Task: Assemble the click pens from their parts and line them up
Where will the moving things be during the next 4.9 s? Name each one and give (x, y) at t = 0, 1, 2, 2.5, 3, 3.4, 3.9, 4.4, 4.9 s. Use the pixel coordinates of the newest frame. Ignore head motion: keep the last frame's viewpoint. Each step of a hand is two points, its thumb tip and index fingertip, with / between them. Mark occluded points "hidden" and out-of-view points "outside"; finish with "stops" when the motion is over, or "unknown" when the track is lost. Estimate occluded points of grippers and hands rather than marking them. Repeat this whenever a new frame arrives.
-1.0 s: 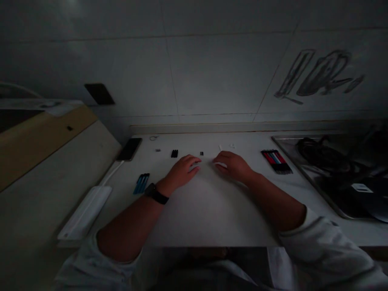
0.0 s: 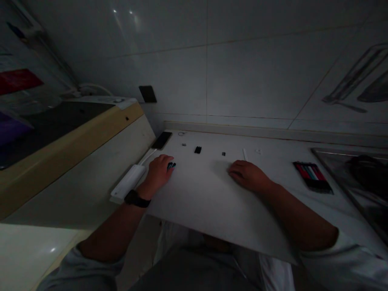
blue pen barrel with black end: (170, 168) (228, 163) (220, 159) (222, 161) (222, 162) (223, 164) (225, 165) (237, 165) (232, 186)
left hand: (172, 167)/(174, 159) (226, 167)/(231, 162) (222, 156)/(218, 157) (223, 159)/(221, 159) (224, 165)/(227, 163) (225, 166)/(227, 164) (227, 168)/(229, 166) (223, 161)/(224, 158) (198, 145)/(198, 139)
right hand: (231, 174)/(228, 175) (232, 170)/(230, 168) (253, 155)/(250, 151) (264, 153)/(262, 153) (239, 159)/(236, 157) (236, 164)/(232, 165) (232, 166)/(229, 162) (239, 160)/(239, 158) (231, 176)/(229, 177)

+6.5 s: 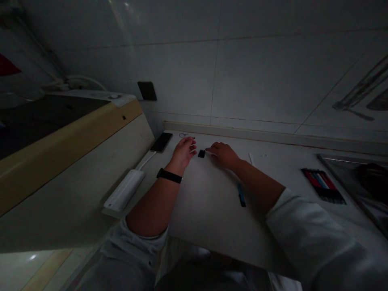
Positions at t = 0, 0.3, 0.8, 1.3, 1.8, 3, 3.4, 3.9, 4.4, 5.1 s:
black pen grip section: (204, 154) (206, 154) (224, 155) (235, 163) (233, 165) (233, 167) stops
small silver pen tip: (194, 138) (191, 138) (202, 143) (221, 158) (225, 164) (226, 166) (225, 165) (226, 167) (226, 167) hidden
left hand: (193, 137)/(193, 140) (191, 138)/(190, 138) (201, 144)/(200, 143) (221, 161)/(221, 160) (222, 165)/(225, 165) (224, 169)/(226, 170) (224, 169)/(226, 171) (224, 169)/(226, 171) (225, 169)/(225, 171) (225, 170)/(225, 168)
right hand: (213, 155)/(206, 150) (211, 155)/(206, 153) (225, 158)/(223, 155) (235, 166)/(232, 162) (235, 168)/(232, 166) (235, 170)/(232, 167) stops

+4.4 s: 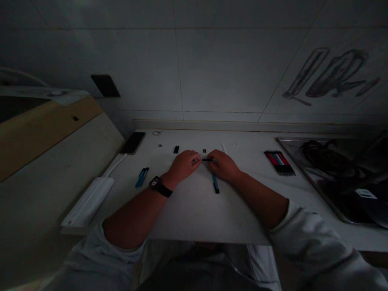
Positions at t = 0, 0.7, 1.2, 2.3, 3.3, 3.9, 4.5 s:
black pen grip section: (207, 160) (204, 160) (199, 157) (198, 157) (203, 156) (200, 152) (201, 153)
left hand: (200, 162)/(200, 164) (201, 163)/(201, 161) (197, 159)/(198, 157) (197, 160)/(197, 158) (200, 160)/(201, 158) stops
right hand: (210, 164)/(207, 161) (208, 163)/(206, 160) (215, 153)/(213, 148) (212, 153)/(210, 154) (210, 154)/(211, 152) (231, 139)/(229, 138) (231, 155)/(228, 155)

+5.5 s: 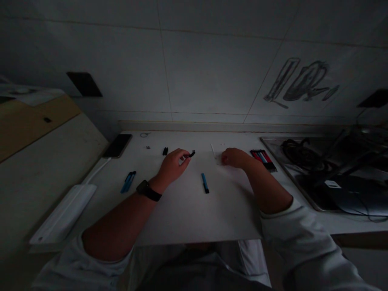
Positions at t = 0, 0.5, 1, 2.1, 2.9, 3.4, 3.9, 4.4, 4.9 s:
blue pen barrel with black end: (205, 184) (205, 184) (205, 184) (205, 184) (208, 175) (211, 150) (212, 149) (209, 152) (204, 159)
white ink refill: (219, 155) (205, 156) (204, 157) (202, 158) (199, 149) (199, 147) (200, 151) (199, 153) hidden
right hand: (224, 164)/(223, 162) (208, 157)/(205, 158) (207, 156)/(204, 158) (203, 158)/(203, 158) (200, 174)/(203, 175) (209, 146)/(210, 145) (209, 150)/(207, 150) (206, 154)/(204, 153) (201, 160)/(200, 159)

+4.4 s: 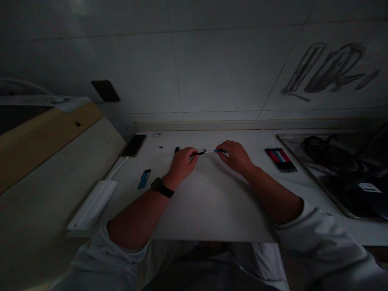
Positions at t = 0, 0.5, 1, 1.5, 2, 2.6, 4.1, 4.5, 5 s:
blue pen barrel with black end: (221, 151) (215, 158) (214, 158) (214, 158) (214, 159) (213, 159) (211, 153) (228, 144) (249, 136)
black pen grip section: (199, 154) (203, 158) (203, 158) (202, 158) (202, 159) (203, 160) (201, 159) (228, 158) (244, 149)
small silver pen tip: hidden hidden hidden (195, 159) hidden hidden (195, 163) (227, 163) (240, 155)
left hand: (197, 156)/(198, 154) (202, 159)/(203, 159) (202, 161)/(202, 158) (203, 161)/(202, 156) (203, 160)/(202, 157) (201, 158)/(202, 160) (202, 163)/(201, 158) stops
right hand: (218, 153)/(215, 152) (213, 159)/(211, 157) (212, 160)/(209, 159) (212, 159)/(209, 159) (212, 160)/(209, 159) (211, 160)/(209, 159) (215, 152)/(216, 149) (228, 139)/(232, 131) (251, 130)/(254, 124)

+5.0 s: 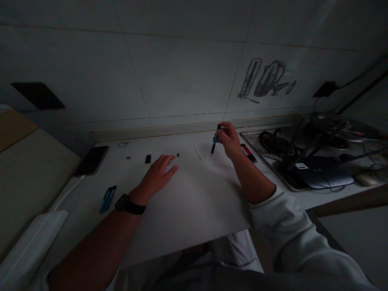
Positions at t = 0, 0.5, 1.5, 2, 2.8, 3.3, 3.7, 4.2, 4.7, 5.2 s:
blue pen barrel with black end: (216, 137) (235, 141) (234, 152) stops
black pen grip section: (213, 149) (235, 151) (239, 161) stops
blue pen barrel with black end: (110, 199) (110, 199) (110, 199) (110, 199) (110, 199) (110, 199) (110, 199) (111, 196) (133, 190) (169, 178)
left hand: (177, 167)/(176, 159) (176, 167)/(177, 161) (176, 168)/(177, 162) (177, 169)/(178, 163) (177, 169)/(179, 166) (155, 155)/(157, 152) (101, 179)/(103, 175) (113, 195)/(113, 184) (129, 197)/(127, 196) (164, 177)/(165, 175)
right hand: (217, 131)/(219, 126) (231, 135)/(233, 133) (233, 151)/(229, 147) (235, 149)/(232, 146) (194, 161)/(189, 160) (187, 171)/(183, 172) (189, 171)/(182, 171) (188, 172)/(182, 172) (188, 172)/(181, 172) (183, 175)/(178, 172)

